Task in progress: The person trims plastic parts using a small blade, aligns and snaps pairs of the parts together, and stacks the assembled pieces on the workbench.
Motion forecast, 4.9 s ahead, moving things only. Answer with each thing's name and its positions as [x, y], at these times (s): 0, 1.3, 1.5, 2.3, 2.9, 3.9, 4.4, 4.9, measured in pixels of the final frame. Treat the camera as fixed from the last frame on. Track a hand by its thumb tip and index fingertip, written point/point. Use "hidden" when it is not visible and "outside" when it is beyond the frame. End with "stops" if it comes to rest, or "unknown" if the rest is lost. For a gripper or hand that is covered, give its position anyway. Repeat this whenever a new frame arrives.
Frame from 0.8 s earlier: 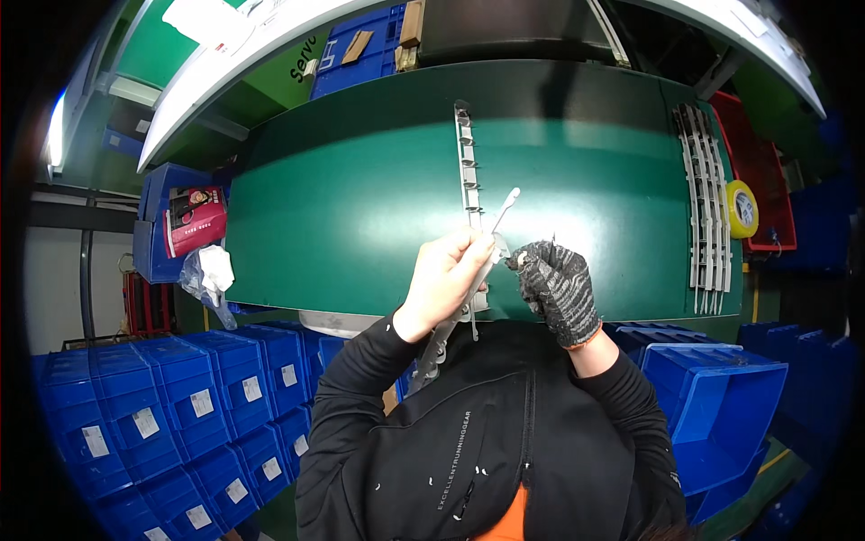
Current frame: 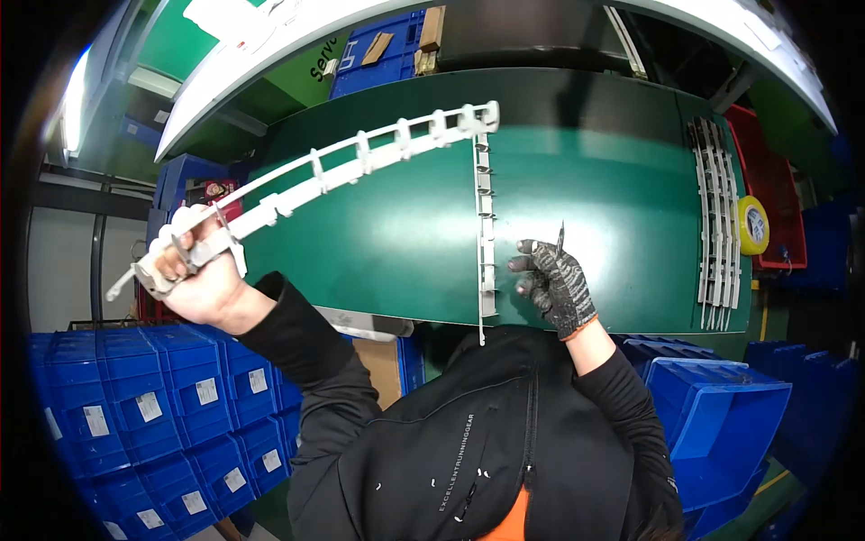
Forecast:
long white ribbed plastic part: [338, 169] [494, 255] [494, 258] [491, 260] [490, 244] [501, 262] [614, 228] [589, 171]
small trimming blade: [561, 238] [514, 262] [530, 254] [513, 263] [554, 243] [585, 228] [563, 244] [543, 259]
left hand: [143, 259]/[172, 282] [493, 223]/[512, 239] [492, 224]/[511, 236] [492, 234]/[511, 242] [491, 220]/[488, 250] [506, 249]/[500, 260] [480, 292]/[486, 295] [486, 255]/[487, 281]
right hand: [538, 247]/[525, 244] [530, 278]/[537, 275] [543, 267]/[548, 266] [526, 277]/[533, 274] [571, 256]/[560, 257] [587, 254]/[574, 254] [706, 199]/[697, 195] [555, 273]/[552, 268]

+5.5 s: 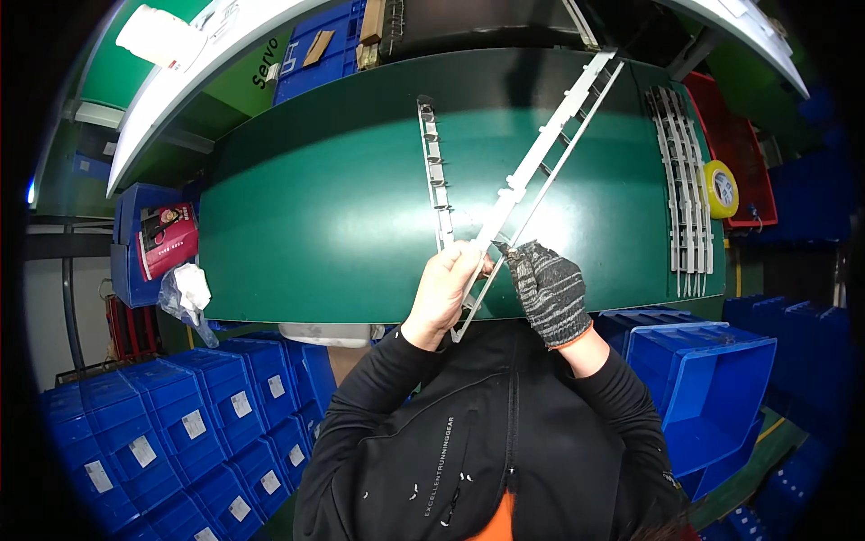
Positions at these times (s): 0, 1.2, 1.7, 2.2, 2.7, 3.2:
long white ribbed plastic part: [549, 151] [543, 202] [489, 182] [550, 192] [540, 215] [539, 214]
long white ribbed plastic part: [439, 196] [369, 216] [330, 227] [497, 195] [512, 212] [511, 212]
small trimming blade: [503, 248] hidden hidden [569, 226] [572, 241] [569, 240]
left hand: [476, 250]/[484, 264] [400, 293]/[397, 286] [389, 337]/[366, 314] [492, 253]/[494, 229] [506, 260]/[508, 236] [501, 257]/[504, 234]
right hand: [517, 264]/[516, 261] [563, 258]/[565, 245] [542, 261]/[537, 246] [564, 245]/[571, 237] [554, 263]/[549, 254] [552, 260]/[546, 252]

